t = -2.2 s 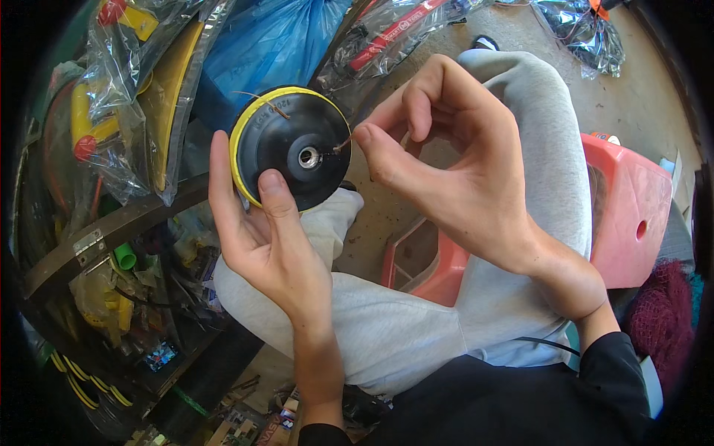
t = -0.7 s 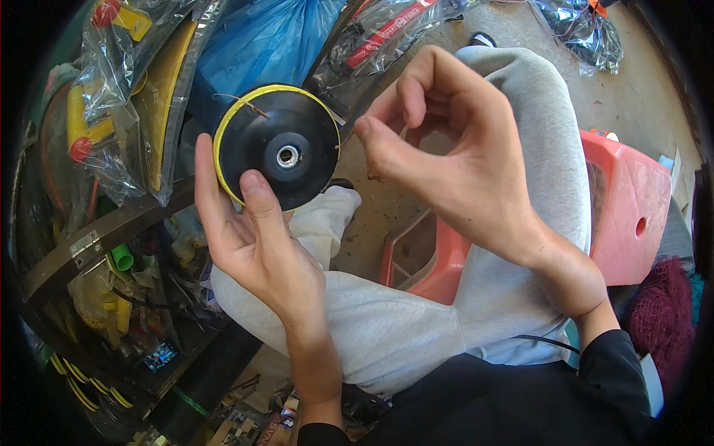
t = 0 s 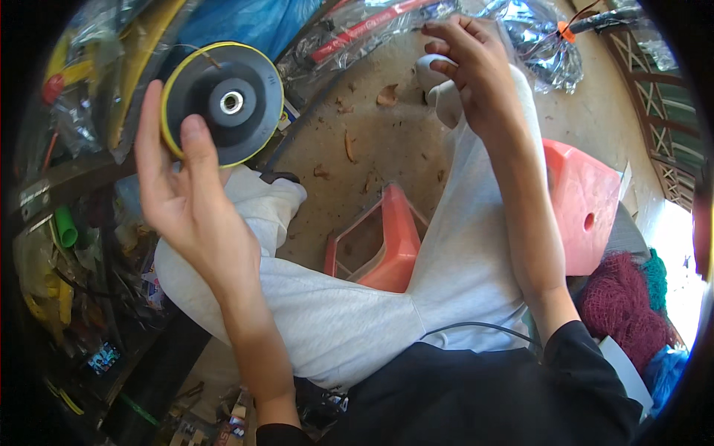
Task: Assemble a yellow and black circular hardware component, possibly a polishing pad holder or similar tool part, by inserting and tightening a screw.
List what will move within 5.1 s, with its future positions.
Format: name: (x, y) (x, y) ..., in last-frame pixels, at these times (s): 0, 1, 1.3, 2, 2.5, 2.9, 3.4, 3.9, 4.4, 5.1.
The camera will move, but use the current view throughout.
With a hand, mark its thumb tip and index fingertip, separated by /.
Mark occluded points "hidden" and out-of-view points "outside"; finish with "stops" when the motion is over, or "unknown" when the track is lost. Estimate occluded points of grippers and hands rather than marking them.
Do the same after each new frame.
yellow and black round polishing pad holder: (222, 104) (158, 112) (155, 117) (147, 128) (140, 138) (197, 108) (179, 119) (183, 138) (184, 124) (203, 114)
left hand: (190, 116)/(161, 86) (138, 120)/(118, 97) unknown
right hand: (434, 26)/(433, 29) (473, 109)/(485, 104) (467, 100)/(480, 97) (507, 89)/(523, 87) (404, 85)/(401, 85) (386, 89)/(388, 89) (370, 101)/(380, 93) (364, 114)/(371, 103) (352, 121)/(353, 116) (351, 130)/(354, 135)

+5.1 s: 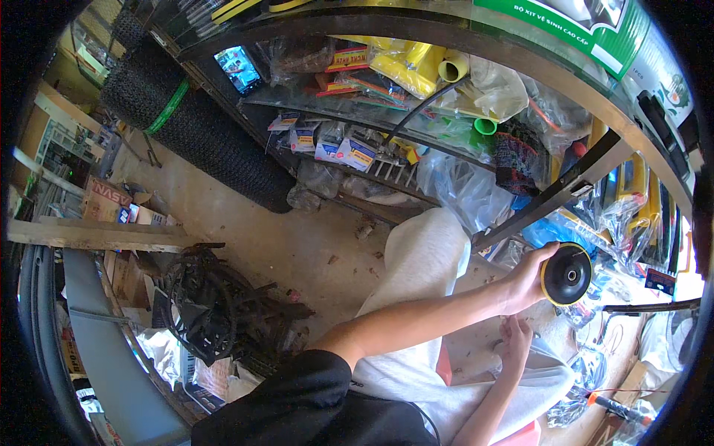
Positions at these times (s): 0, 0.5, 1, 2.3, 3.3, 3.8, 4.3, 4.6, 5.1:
yellow and black round polishing pad holder: (566, 274) (565, 273) (565, 273) (564, 267) (565, 259) (578, 269) (574, 260) stops
left hand: (556, 240)/(577, 252) (556, 239)/(577, 252) (556, 240)/(576, 252) (552, 225)/(583, 250) (545, 213)/(582, 245) (573, 261)/(586, 240) (562, 235)/(584, 246) (561, 230)/(587, 256) (563, 234)/(585, 253)

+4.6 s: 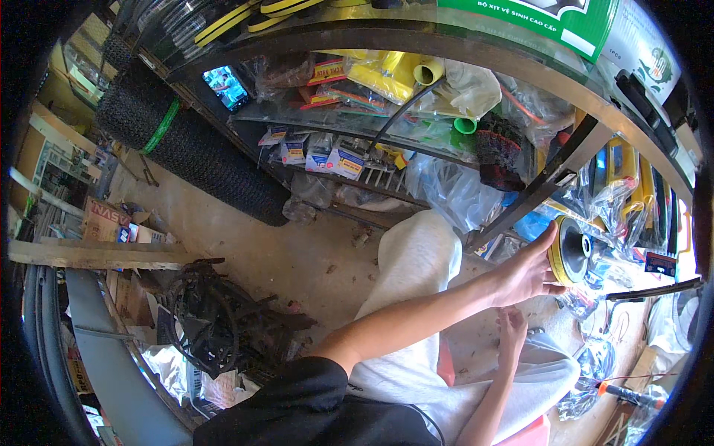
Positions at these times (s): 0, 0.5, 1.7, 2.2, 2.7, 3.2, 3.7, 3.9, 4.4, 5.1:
yellow and black round polishing pad holder: (569, 251) (571, 251) (533, 232) (543, 250) (548, 254) (554, 269) (555, 278) (554, 279) (551, 278) (558, 281)
thin brown screw-like pin: hidden hidden hidden hidden (571, 321) (572, 303) (572, 307) (572, 306) (574, 311) (582, 319)
left hand: (550, 223)/(581, 246) (552, 226)/(578, 243) (495, 190)/(559, 217) (501, 205)/(565, 231) (516, 213)/(569, 233) (549, 243)/(568, 241) (549, 250)/(569, 251) (549, 250)/(568, 250) (539, 234)/(574, 262) (545, 236)/(583, 261)
right hand: (504, 309)/(504, 313) (504, 311)/(504, 314) (501, 310)/(502, 311) (501, 314)/(502, 314) (573, 327)/(588, 323) (560, 324)/(579, 318) (564, 320)/(579, 317) (568, 319)/(575, 315) (573, 323)/(576, 318) (574, 334)/(584, 332)

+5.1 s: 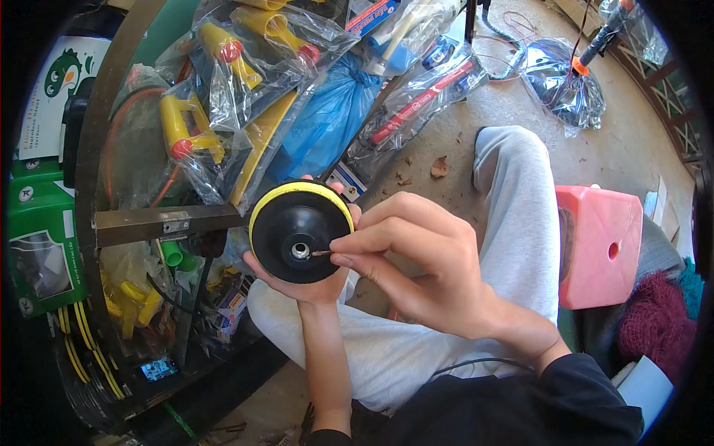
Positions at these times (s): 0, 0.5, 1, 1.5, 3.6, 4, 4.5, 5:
yellow and black round polishing pad holder: (301, 231) (314, 232) (316, 229) (318, 231) (331, 231) stops
thin brown screw-like pin: (321, 253) (325, 255) (329, 246) (327, 249) (355, 249) (355, 249) (349, 249) (344, 249)
left hand: (225, 267)/(292, 176) (233, 277)/(299, 179) (238, 272)/(300, 182) (242, 258)/(296, 188) (248, 256)/(305, 198) (246, 253)/(311, 185) (243, 262)/(300, 183) (244, 261)/(298, 202)
right hand: (353, 262)/(351, 249) (344, 262)/(351, 255) (349, 261)/(361, 250) (353, 258)/(353, 243) (380, 250)/(378, 238) (385, 251)/(383, 236) (375, 258)/(371, 242) (364, 252)/(366, 242)

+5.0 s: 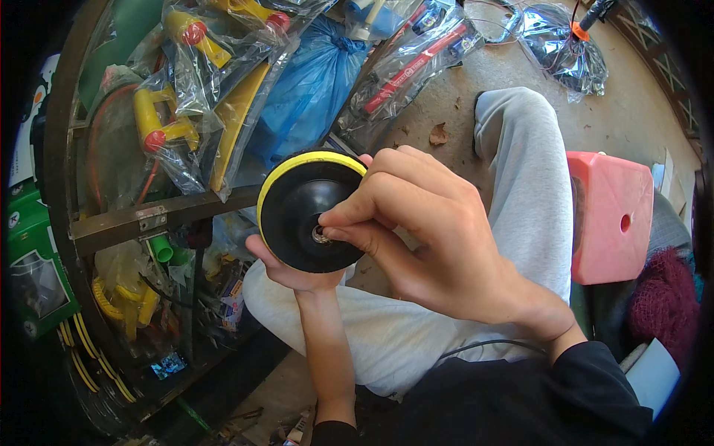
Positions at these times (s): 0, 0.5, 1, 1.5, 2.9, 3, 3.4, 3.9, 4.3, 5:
yellow and black round polishing pad holder: (315, 211) (317, 215) (313, 206) (302, 206) (303, 200) (305, 198) (304, 200) (290, 197) (283, 190) (310, 186)
thin brown screw-like pin: (321, 232) (330, 236) (320, 224) (306, 228) (341, 201) (341, 198) (340, 192) (336, 195) (344, 202) (352, 186)
left hand: (227, 251)/(276, 182) (230, 244)/(277, 187) (224, 268)/(274, 159) (225, 278)/(278, 156) (220, 261)/(267, 151) (223, 259)/(272, 150) (240, 253)/(276, 148) (223, 250)/(269, 147) (219, 245)/(268, 145) (234, 227)/(293, 148)
right hand: (346, 233)/(346, 222) (356, 238)/(360, 223) (343, 235)/(347, 223) (340, 252)/(329, 237) (372, 213)/(370, 193) (373, 207)/(371, 188) (363, 189)/(364, 176) (366, 201)/(364, 182) (371, 207)/(371, 191) (366, 193)/(369, 177)

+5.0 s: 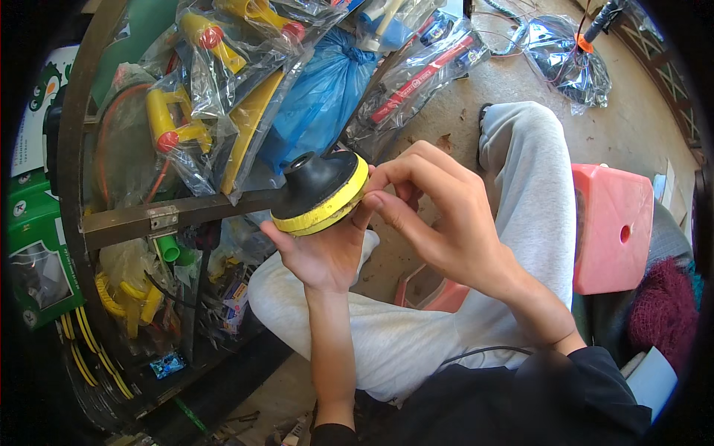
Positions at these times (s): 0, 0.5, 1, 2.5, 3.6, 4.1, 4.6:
yellow and black round polishing pad holder: (319, 194) (319, 192) (317, 194) (335, 210) (345, 213) (335, 208) (259, 232)
thin brown screw-like pin: (361, 195) (370, 183) (379, 182) (354, 220) hidden hidden hidden
left hand: (245, 230)/(304, 156) (246, 221)/(305, 156) (247, 214)/(305, 148) (275, 247)/(295, 147) (268, 228)/(319, 146) (265, 203)/(331, 142) (215, 239)/(242, 179)
right hand: (375, 202)/(378, 187) (386, 180)/(389, 169) (400, 177)/(401, 166) (376, 219)/(376, 204) (400, 231)/(380, 211) (447, 125)/(448, 116) (357, 144)/(355, 132)

